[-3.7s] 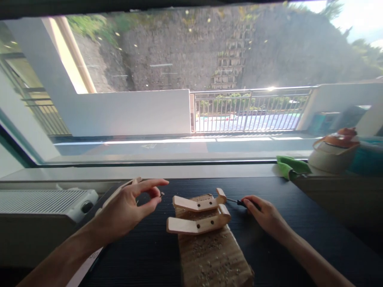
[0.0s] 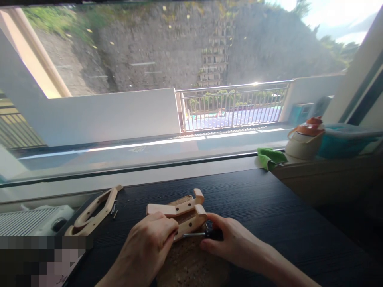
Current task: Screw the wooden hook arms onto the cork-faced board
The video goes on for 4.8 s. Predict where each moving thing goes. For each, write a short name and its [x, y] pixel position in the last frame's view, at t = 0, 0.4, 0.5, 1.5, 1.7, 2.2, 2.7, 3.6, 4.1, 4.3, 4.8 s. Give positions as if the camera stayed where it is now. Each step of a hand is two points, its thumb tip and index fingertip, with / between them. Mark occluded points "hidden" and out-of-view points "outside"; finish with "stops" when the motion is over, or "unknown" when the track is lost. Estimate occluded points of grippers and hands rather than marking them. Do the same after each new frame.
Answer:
black-handled screwdriver: [208, 234] [208, 234] [208, 233] [210, 233] [210, 234] [211, 234] [210, 234] [194, 201] [184, 210] [182, 211] [180, 208]
left hand: [170, 231]/[177, 238] [171, 233]/[178, 239] [170, 234]/[177, 240] [172, 233]/[175, 239] [172, 233]/[175, 240] [174, 234]/[176, 240] [173, 233]/[175, 241] [168, 231]/[180, 221] stops
right hand: [205, 244]/[199, 222] [205, 244]/[199, 222] [205, 244]/[199, 222] [206, 243]/[198, 221] [207, 242]/[199, 221] [207, 242]/[200, 221] [205, 242]/[199, 223] [195, 201]/[196, 197] [184, 215]/[179, 213] [185, 215]/[178, 215] [179, 210]/[179, 213]

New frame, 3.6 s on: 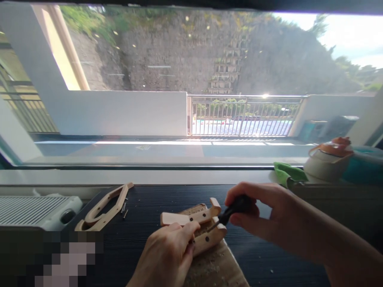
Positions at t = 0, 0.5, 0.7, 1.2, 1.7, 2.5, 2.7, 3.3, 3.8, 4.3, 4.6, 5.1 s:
black-handled screwdriver: [227, 215] [213, 224] [210, 224] [210, 221] [206, 224] [200, 220] [197, 218] [198, 214] [198, 220] [199, 218] [198, 213] [196, 218]
left hand: [186, 243]/[199, 233] [183, 247]/[200, 229] [182, 247]/[199, 230] [184, 247]/[200, 232] [185, 252]/[198, 244] [189, 246]/[193, 249] [188, 246]/[192, 251] [191, 247]/[191, 252] [191, 246]/[193, 255] [193, 249]/[194, 254] [191, 248]/[192, 258] [191, 249]/[196, 249]
right hand: [231, 216]/[227, 211] [215, 231]/[207, 227] [215, 230]/[206, 228] [210, 224]/[208, 226] [205, 221]/[206, 226] [196, 220]/[199, 224] [196, 216]/[196, 219] [189, 212]/[194, 211] [195, 226]/[193, 223] [194, 221]/[189, 217] [189, 215]/[192, 211] [193, 224]/[189, 222]

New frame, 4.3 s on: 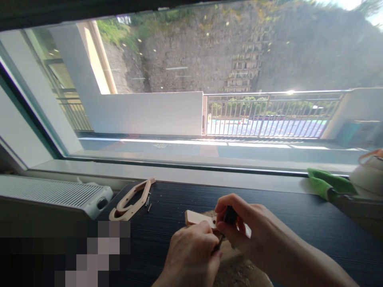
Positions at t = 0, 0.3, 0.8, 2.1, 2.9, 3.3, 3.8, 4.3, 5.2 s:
black-handled screwdriver: [227, 222] [226, 216] [224, 222] [221, 216] [219, 231] [224, 228] [222, 228] [223, 224] [218, 218]
left hand: [217, 252]/[218, 259] [215, 251]/[216, 262] [215, 252]/[220, 254] [209, 253]/[217, 250] [211, 251]/[219, 250] [213, 250]/[222, 250] [211, 251]/[220, 251] [212, 252]/[221, 256] [208, 249]/[218, 251]
right hand: [223, 224]/[216, 219] [216, 217]/[218, 213] [221, 228]/[216, 224] [211, 222]/[214, 220] [215, 234]/[213, 235] [222, 234]/[208, 223] [220, 237]/[204, 221] [220, 233]/[203, 214] [216, 227]/[212, 214]

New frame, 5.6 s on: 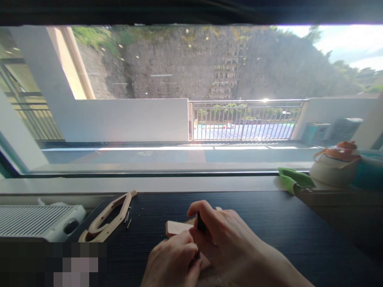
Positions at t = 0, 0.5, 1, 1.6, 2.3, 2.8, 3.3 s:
black-handled screwdriver: [200, 224] [206, 227] [206, 221] [204, 222] [204, 218] stops
left hand: [192, 261]/[199, 264] [199, 248]/[206, 252] [198, 248]/[203, 251] [196, 246]/[200, 254] [195, 248]/[201, 253] [197, 247]/[203, 251] [194, 247]/[199, 250]
right hand: [197, 232]/[189, 220] [207, 237]/[193, 221] [206, 233]/[190, 216] [202, 234]/[190, 219] [204, 230]/[193, 214] [196, 228]/[195, 216] [196, 224]/[195, 211]

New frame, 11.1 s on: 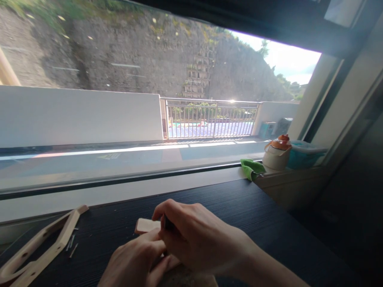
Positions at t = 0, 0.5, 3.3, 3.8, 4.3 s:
black-handled screwdriver: [166, 226] [168, 226] [162, 222] [165, 225] [161, 235]
right hand: [167, 232]/[156, 221] [169, 237]/[152, 221] [156, 226]/[156, 223] [156, 237]/[155, 224] [158, 245]/[151, 230]

